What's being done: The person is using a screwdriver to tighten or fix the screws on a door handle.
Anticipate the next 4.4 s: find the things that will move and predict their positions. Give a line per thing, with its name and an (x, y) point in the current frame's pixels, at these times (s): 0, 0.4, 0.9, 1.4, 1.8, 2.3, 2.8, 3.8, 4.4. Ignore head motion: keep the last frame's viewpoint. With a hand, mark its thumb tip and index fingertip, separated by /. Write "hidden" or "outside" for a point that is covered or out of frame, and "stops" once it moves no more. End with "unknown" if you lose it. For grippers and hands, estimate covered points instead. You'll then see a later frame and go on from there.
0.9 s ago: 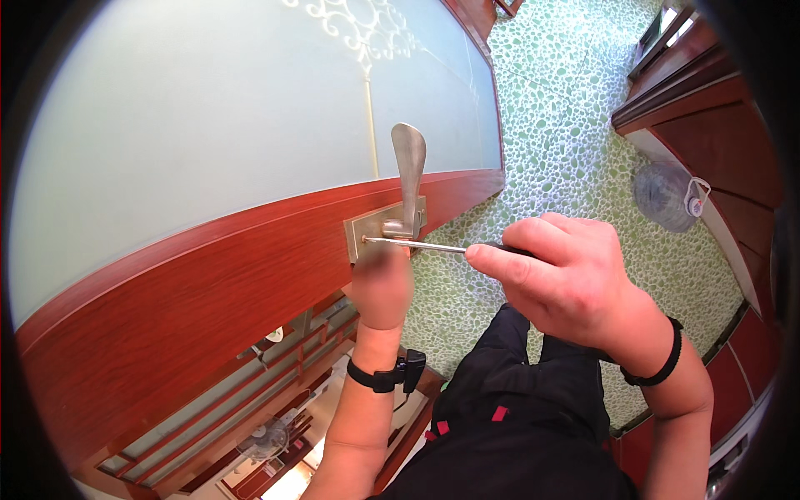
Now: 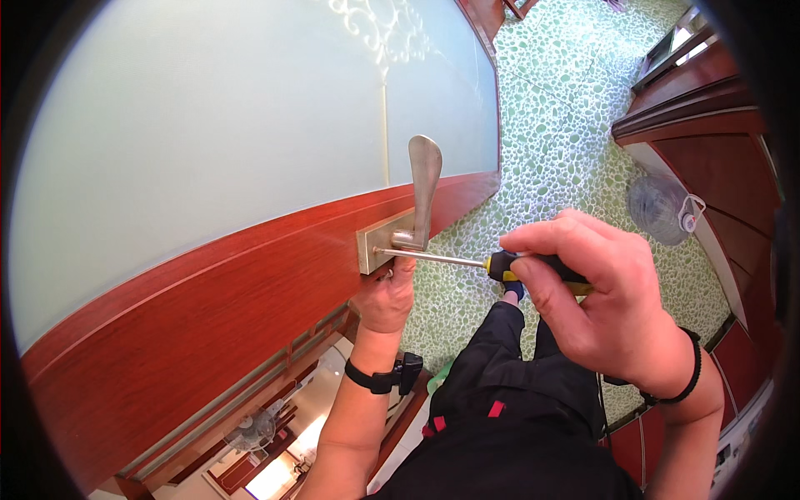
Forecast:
black and yellow screwdriver: (492, 265) (496, 279) (498, 270) (500, 266) (492, 281) (496, 278) (493, 285) (464, 274) (464, 287)
left hand: (401, 249)/(399, 251) (405, 250)/(418, 233) (415, 249)/(397, 234) (401, 249)/(399, 251) (411, 247)/(389, 230) (406, 247)/(399, 230) (410, 247)/(389, 231) (404, 250)/(384, 234) (412, 252)/(393, 238)
right hand: (535, 276)/(519, 253) (533, 298)/(524, 252) (531, 293)/(540, 224) (549, 280)/(562, 229) (530, 302)/(541, 258) (523, 295)/(536, 244) (507, 294)/(511, 273) (466, 277)/(476, 274) (481, 308)/(482, 286)

